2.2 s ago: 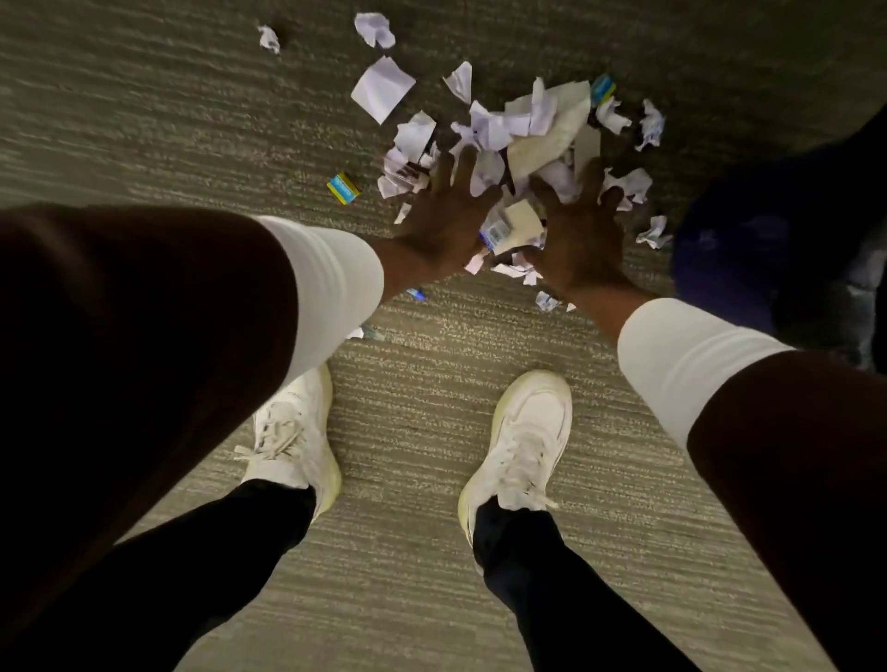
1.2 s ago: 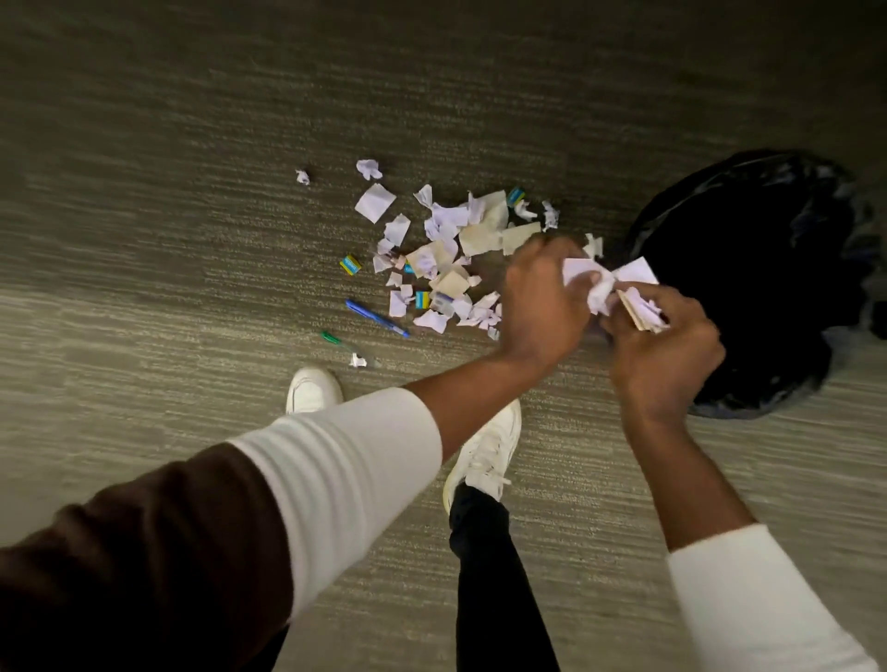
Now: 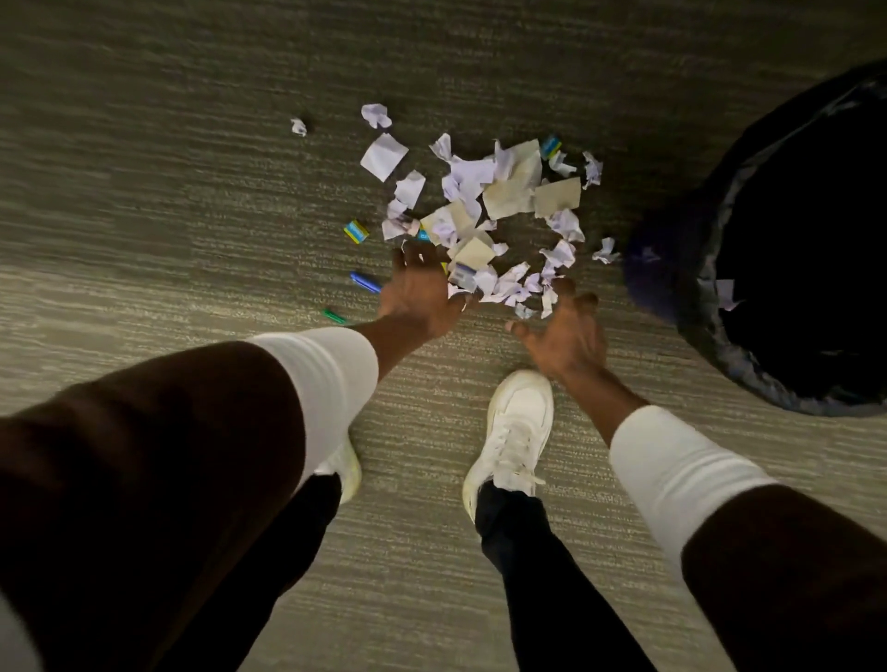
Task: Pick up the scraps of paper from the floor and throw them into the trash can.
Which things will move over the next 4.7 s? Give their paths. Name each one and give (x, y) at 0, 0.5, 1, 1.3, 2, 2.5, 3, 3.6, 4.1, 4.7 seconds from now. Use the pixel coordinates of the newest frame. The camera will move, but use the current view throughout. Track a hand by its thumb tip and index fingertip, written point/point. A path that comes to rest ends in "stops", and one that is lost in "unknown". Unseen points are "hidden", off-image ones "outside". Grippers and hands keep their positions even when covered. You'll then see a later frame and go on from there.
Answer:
green-capped pen: (337, 317) (337, 317) (337, 317) (337, 317) (337, 317) (337, 317) (337, 317) (366, 308) (381, 305) (381, 305)
handful of crumpled paper scraps: (513, 287) (492, 277) (504, 284) (593, 285) (880, 286) (746, 267) (746, 267) hidden hidden hidden
left hand: (467, 295)/(430, 249) (459, 298)/(440, 252) (447, 298)/(453, 280) (541, 293)/(544, 263) (853, 312)/(858, 276) (813, 324)/(819, 307) (418, 342)/(406, 336) (382, 347)/(366, 342) (491, 338)/(478, 332) (862, 264)/(820, 248)
right hand: (505, 323)/(553, 284) (483, 293)/(518, 244) (520, 290)/(520, 274) (594, 291)/(610, 288) (877, 307)/(875, 302) (849, 308)/(853, 297) (563, 345)/(562, 340) (527, 306)/(531, 298) (554, 343)/(561, 340) (867, 285)/outside

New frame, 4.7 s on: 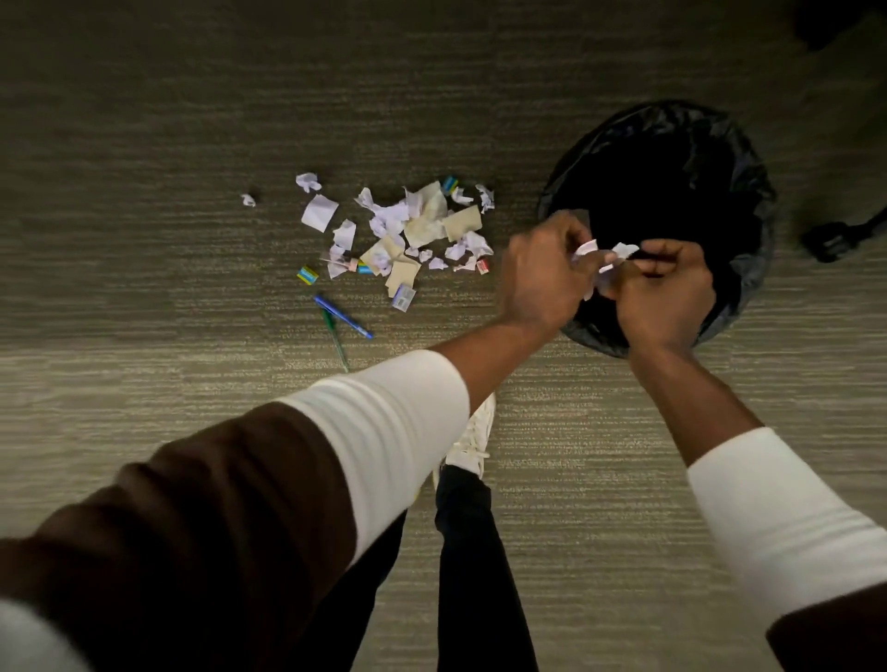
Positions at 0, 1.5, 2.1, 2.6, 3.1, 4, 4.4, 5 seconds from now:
large cream paper napkin: (425, 216) (425, 216) (425, 216) (425, 216) (425, 216) (425, 216) (436, 230) (441, 263)
handful of tan and white scraps: (398, 270) (418, 276) (422, 282) (533, 231) (566, 240) (617, 254) stops
left hand: (604, 253)/(581, 246) (400, 298)/(406, 253) (392, 299)/(403, 269) (499, 242)/(490, 223) (618, 260)/(607, 205) (438, 277)/(411, 205) (406, 252)/(418, 234) (414, 302)/(420, 284)
right hand: (626, 264)/(641, 252) (445, 269)/(447, 242) (447, 287)/(451, 278) (542, 256)/(559, 258) (649, 302)/(635, 284) (471, 276)/(474, 229) (484, 277)/(478, 265) (471, 313)/(465, 290)

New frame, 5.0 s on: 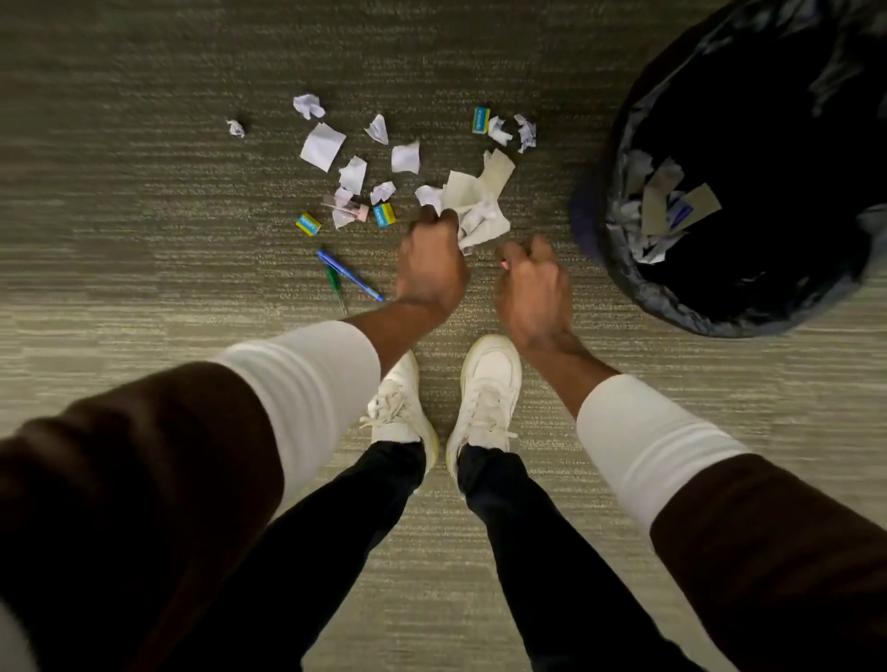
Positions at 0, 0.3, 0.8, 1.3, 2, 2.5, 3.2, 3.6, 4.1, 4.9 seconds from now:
large cream paper napkin: (475, 211) (549, 171) (791, 124) (677, 180) stops
tan paper rectangle: (496, 172) (496, 172) (496, 172) (496, 172) (496, 172) hidden hidden (718, 217) hidden hidden
left hand: (444, 259)/(451, 236) (530, 241)/(533, 209) (753, 207)/(755, 165) (563, 147)/(549, 156) (440, 218)/(405, 131) (423, 213)/(436, 194) (473, 248)/(468, 236) (613, 201)/(596, 187) (681, 214)/(682, 172) (411, 263)/(385, 179)
right hand: (514, 275)/(507, 245) (608, 261)/(599, 224) (772, 241)/(768, 216) (565, 260)/(567, 246) (465, 223)/(471, 156) (477, 216)/(469, 203) (499, 264)/(490, 257) (697, 217)/(686, 207) (767, 179)/(758, 176) (467, 229)/(497, 177)

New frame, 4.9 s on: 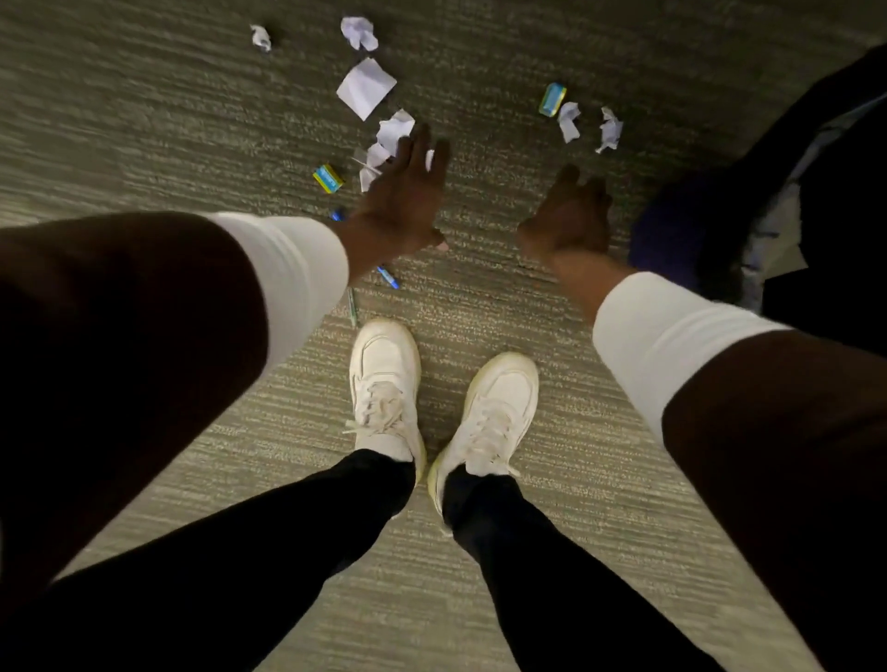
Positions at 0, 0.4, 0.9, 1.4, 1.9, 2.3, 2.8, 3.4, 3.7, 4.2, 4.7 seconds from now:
blue and yellow wrapper: (552, 98) (552, 98) (552, 98) (552, 98) (552, 98) (540, 108) (529, 182) (516, 273) (557, 296) (880, 323) hidden
blue and yellow wrapper: hidden hidden (451, 236) (450, 239) (420, 238) (399, 224) (422, 236) (448, 256) (494, 275) outside outside
left hand: (443, 253)/(435, 145) (437, 256)/(440, 181) (413, 232)/(434, 216) (415, 240)/(438, 225) (404, 245)/(406, 234) (387, 232)/(386, 232) (406, 243)/(408, 240) (439, 264)/(434, 247) (472, 286)/(475, 277) (818, 294)/(832, 276) (852, 313)/(876, 261)
right hand: (520, 228)/(568, 174) (531, 144)/(585, 82) unknown

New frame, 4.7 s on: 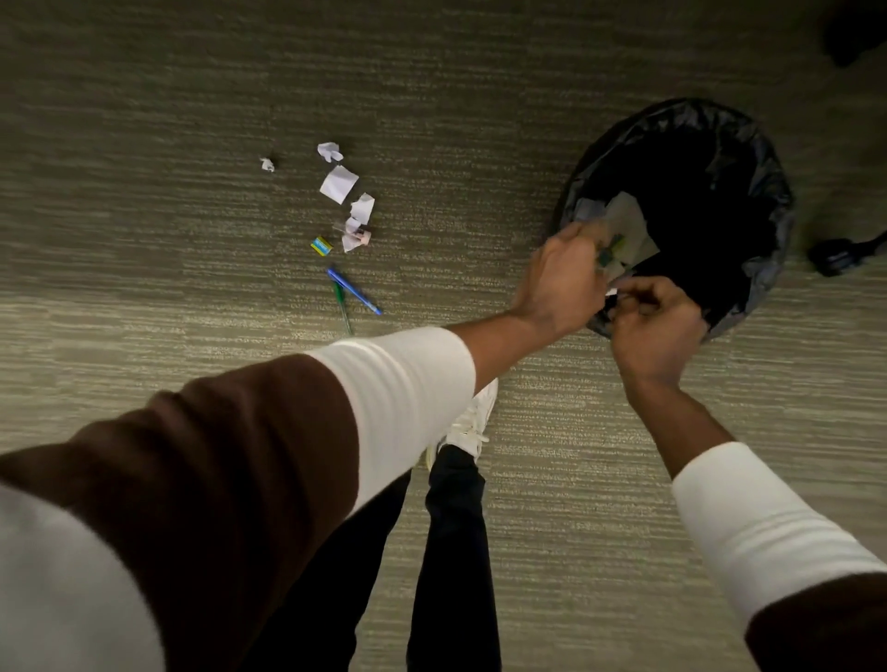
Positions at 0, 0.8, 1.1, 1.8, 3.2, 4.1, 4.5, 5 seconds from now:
square white paper: (338, 183) (338, 183) (338, 183) (374, 211) (636, 285) hidden hidden hidden
left hand: (592, 272)/(597, 244) (339, 261)/(340, 260) (358, 241)/(343, 236) (359, 275)/(356, 274) (602, 267)/(596, 258) (474, 305)/(473, 308) (342, 269)/(333, 272) (276, 198)/(264, 161)
right hand: (633, 303)/(621, 288) (404, 243)/(399, 205) (366, 209)/(340, 154) (376, 212)/(376, 206) (631, 291)/(643, 293) (524, 319)/(515, 312) (422, 285)/(412, 281) (353, 231)/(346, 218)

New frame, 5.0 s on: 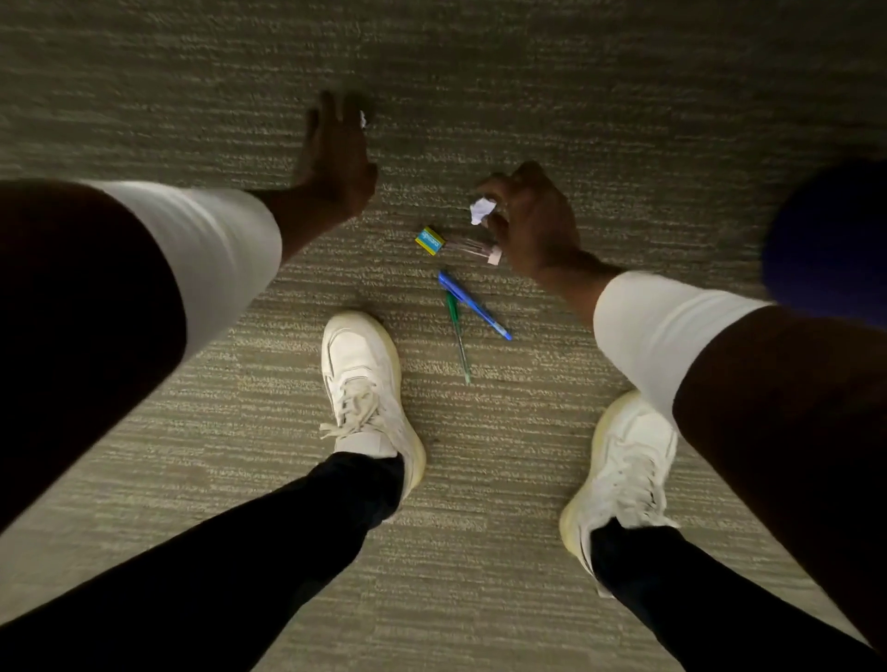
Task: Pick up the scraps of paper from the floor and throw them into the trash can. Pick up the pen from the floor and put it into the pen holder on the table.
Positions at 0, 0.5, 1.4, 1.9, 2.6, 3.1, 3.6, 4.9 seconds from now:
blue pen: (474, 305) (474, 305) (474, 305) (474, 305) (474, 305) (474, 305) (474, 305) (508, 347)
green-capped pen: (459, 337) (459, 337) (459, 337) (459, 337) (459, 337) (459, 337) (459, 337) (500, 336)
clear tube with pink cap: (477, 249) (477, 249) (477, 249) (477, 249) (477, 249) (477, 249) (477, 249) (569, 319)
small white paper ball: (362, 119) (362, 163) (363, 249) (641, 249) hidden hidden hidden hidden
left hand: (374, 168)/(356, 109) (362, 154)/(366, 142) (359, 256)/(361, 250) (640, 262)/(650, 244) outside (783, 369)/(783, 379) (477, 334)/(434, 337) (530, 355)/(500, 353)
right hand: (494, 222)/(483, 201) (456, 225)/(463, 214) (444, 283)/(433, 262) (753, 302)/(764, 268) outside (798, 438)/(810, 440) (562, 320)/(563, 320) (561, 340)/(578, 326)

